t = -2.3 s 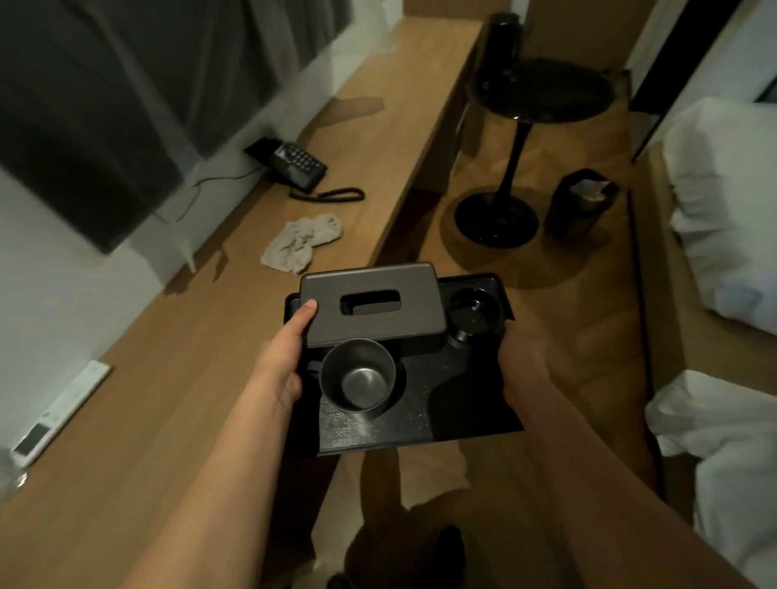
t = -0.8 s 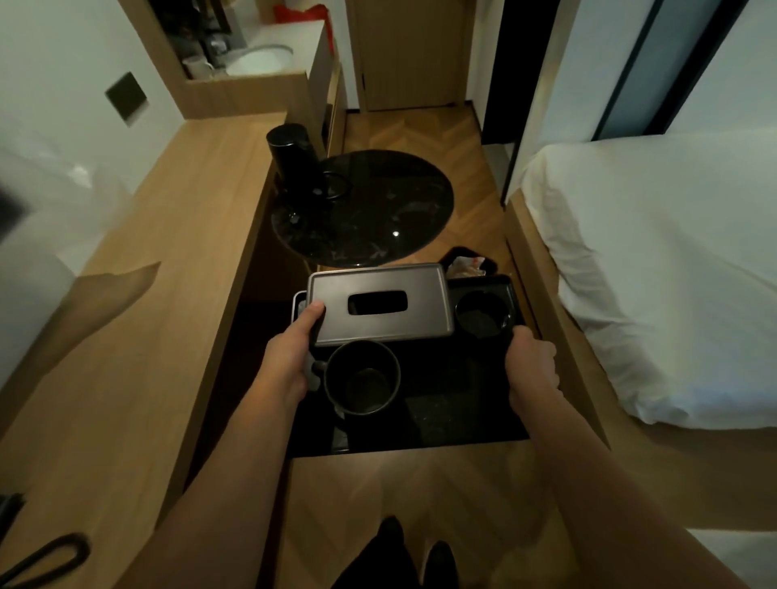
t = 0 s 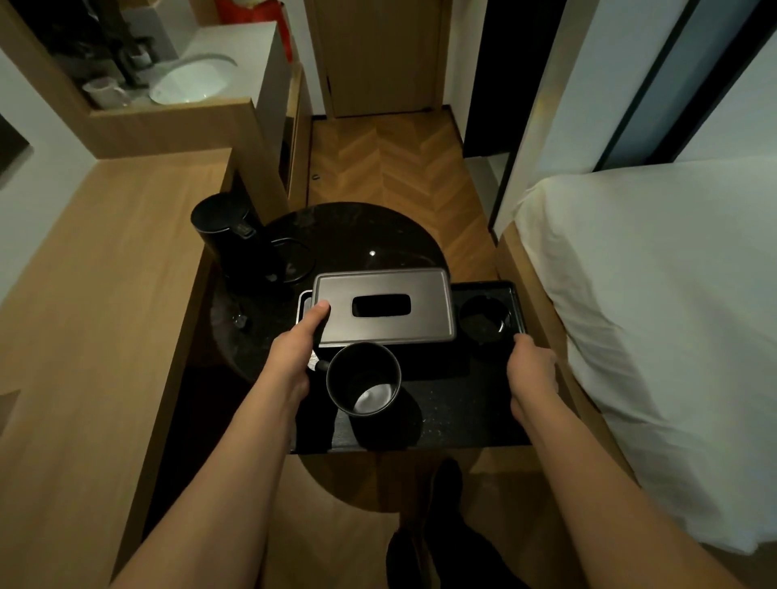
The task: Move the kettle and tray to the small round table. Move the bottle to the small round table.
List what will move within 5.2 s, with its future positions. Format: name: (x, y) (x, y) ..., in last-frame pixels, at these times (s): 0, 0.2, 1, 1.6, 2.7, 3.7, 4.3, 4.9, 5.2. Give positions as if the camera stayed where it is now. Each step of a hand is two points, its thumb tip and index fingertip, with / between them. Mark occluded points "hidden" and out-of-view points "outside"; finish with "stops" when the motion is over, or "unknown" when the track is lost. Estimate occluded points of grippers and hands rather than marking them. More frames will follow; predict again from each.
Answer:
black tray with tissue box, mug and ashtray: (413, 369) (414, 318) (403, 256) (378, 249) (359, 224) (343, 216) hidden hidden hidden
left hand: (333, 302)/(331, 322) (342, 265)/(342, 284) (353, 225)/(361, 237) (325, 228)/(323, 255) (306, 216)/(288, 234) (180, 316)/(141, 314) outside unknown
right hand: (522, 335)/(532, 352) (509, 295)/(520, 312) (462, 251)/(477, 268) (431, 235)/(446, 249) (405, 220)/(428, 211) (246, 276)/(226, 246) outside unknown

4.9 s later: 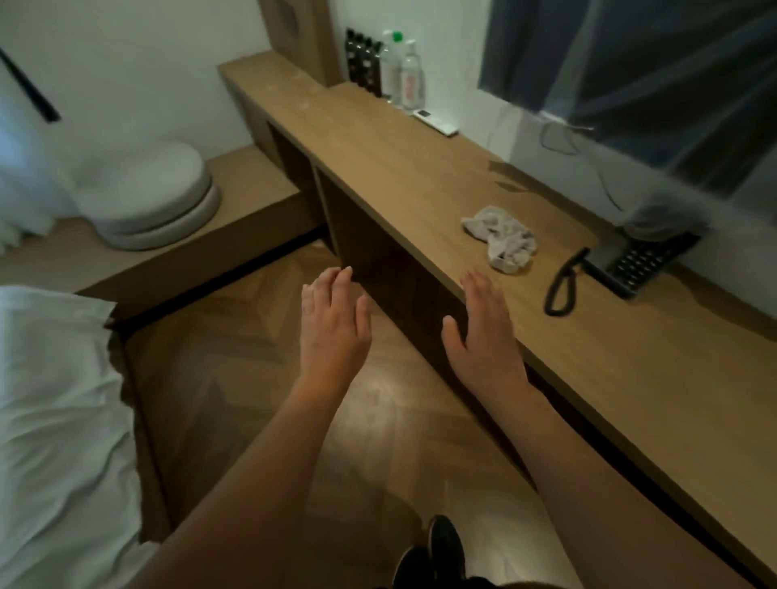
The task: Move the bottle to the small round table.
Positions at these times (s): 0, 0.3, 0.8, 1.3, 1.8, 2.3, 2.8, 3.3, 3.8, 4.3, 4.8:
left hand: (362, 297)/(347, 269) (291, 277)/(269, 255) (186, 203)/(170, 189) (153, 147)/(139, 136) (131, 101)/(120, 94) (129, 72)/(124, 65) (167, 43)/(164, 38) (230, 23)/(234, 18) (288, 33)/(297, 26) (322, 30)/(331, 29) (345, 25)/(351, 20)
right hand: (447, 312)/(464, 266) (366, 268)/(370, 224) (245, 196)/(247, 161) (203, 142)/(202, 115) (174, 97)/(174, 74) (165, 69)/(169, 50) (199, 44)/(204, 29) (250, 32)/(262, 18) (297, 43)/(313, 31) (334, 39)/(350, 30) (358, 24)/(367, 19)

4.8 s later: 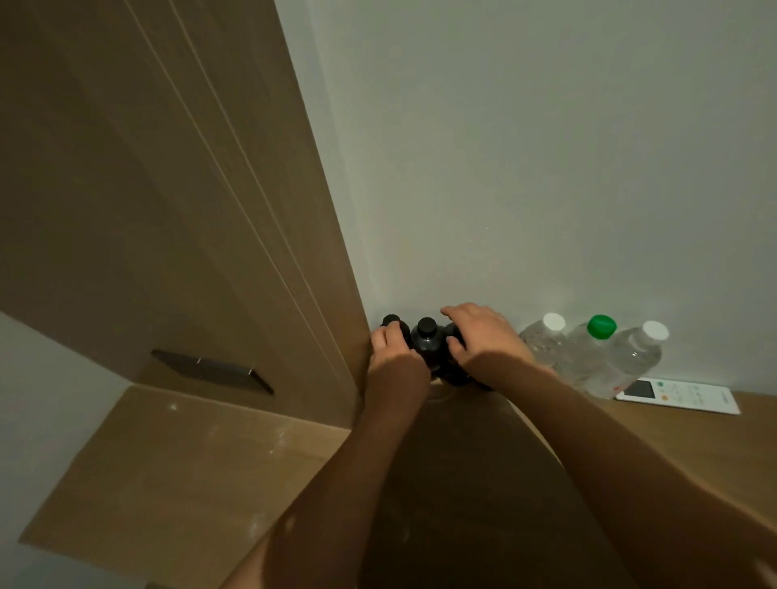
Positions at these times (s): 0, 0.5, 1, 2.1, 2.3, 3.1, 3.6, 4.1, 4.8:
small black bottle with gold label: (395, 333) (392, 337) hidden (435, 421) (470, 431) outside hidden hidden hidden
small black bottle with gold label: (429, 345) (429, 343) (428, 345) (525, 420) (570, 462) outside hidden hidden hidden
left hand: (410, 349)/(396, 321) (411, 344)/(387, 312) (400, 348)/(391, 336) (442, 412)/(429, 381) (484, 427)/(474, 386) outside unknown
right hand: (448, 335)/(442, 306) (430, 336)/(429, 320) (429, 338)/(429, 323) (528, 397)/(541, 364) (584, 443)/(603, 405) unknown

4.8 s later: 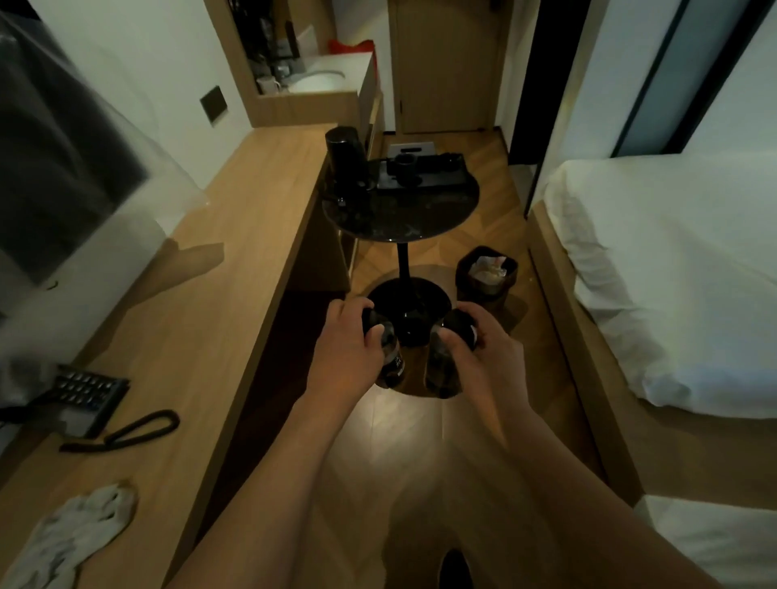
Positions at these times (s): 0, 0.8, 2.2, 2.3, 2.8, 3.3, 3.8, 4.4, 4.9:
small black bottle with gold label: (385, 351) (387, 202) (378, 162) (378, 162) hidden hidden hidden hidden hidden
small black bottle with gold label: (449, 355) (427, 215) (394, 174) (393, 173) (375, 179) (375, 179) (375, 179) (375, 179) hidden
left hand: (379, 322)/(372, 297) (384, 186)/(380, 173) (377, 157)/(375, 152) (378, 157)/(375, 153) (373, 156)/(367, 150) (366, 157)/(359, 152) (353, 155)/(345, 153) (250, 208)/(231, 208) (186, 339)/(161, 354)
right hand: (444, 330)/(454, 301) (421, 187)/(429, 174) (387, 153)/(389, 146) (387, 153)/(389, 146) (383, 165)/(382, 158) (386, 168)/(384, 166) (375, 150)/(370, 141) (276, 193)/(257, 178) (211, 303)/(171, 301)

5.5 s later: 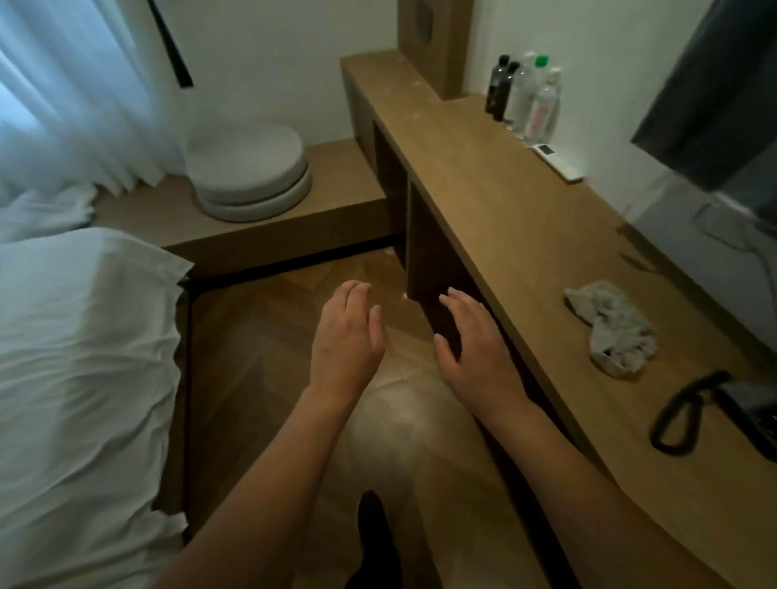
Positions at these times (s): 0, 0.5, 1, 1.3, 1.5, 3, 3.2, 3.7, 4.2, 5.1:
small black bottle with gold label: (498, 85) (498, 85) (498, 85) (498, 85) (498, 85) (498, 85) (498, 85) (498, 85) (504, 81) (479, 64)
small black bottle with gold label: (506, 92) (506, 92) (506, 92) (506, 92) (506, 92) (506, 92) (506, 92) (506, 92) (509, 88) (478, 84)
left hand: (375, 308)/(368, 287) (296, 210)/(292, 196) (268, 115)/(264, 106) (261, 89)/(258, 81) (253, 65)/(251, 58) (392, 26)/(401, 23) (416, 32)/(427, 28) (467, 32)/(476, 32) (506, 62)/(515, 60) (482, 45)/(490, 41)
right hand: (436, 336)/(441, 295) (344, 229)/(345, 199) (313, 130)/(314, 108) (298, 103)/(300, 83) (290, 80)/(292, 61) (400, 38)/(416, 28) (422, 45)/(439, 36) (477, 58)/(493, 48) (508, 69)/(525, 65) (482, 58)/(487, 61)

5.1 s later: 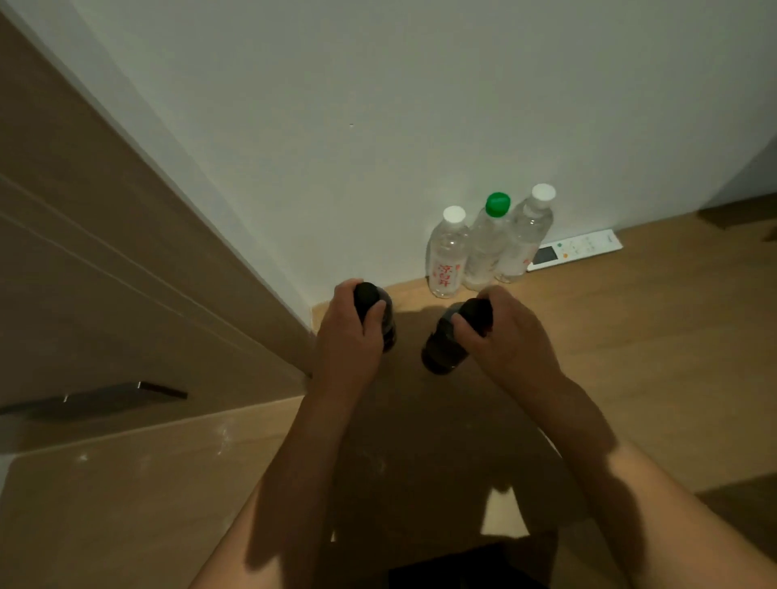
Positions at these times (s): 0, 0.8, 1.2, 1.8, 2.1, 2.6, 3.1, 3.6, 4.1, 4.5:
small black bottle with gold label: (376, 316) outside outside outside outside hidden hidden hidden outside outside
small black bottle with gold label: (455, 336) outside outside outside hidden hidden hidden hidden outside outside
left hand: (380, 301)/(366, 281) outside outside unknown
right hand: (451, 318)/(471, 311) outside unknown

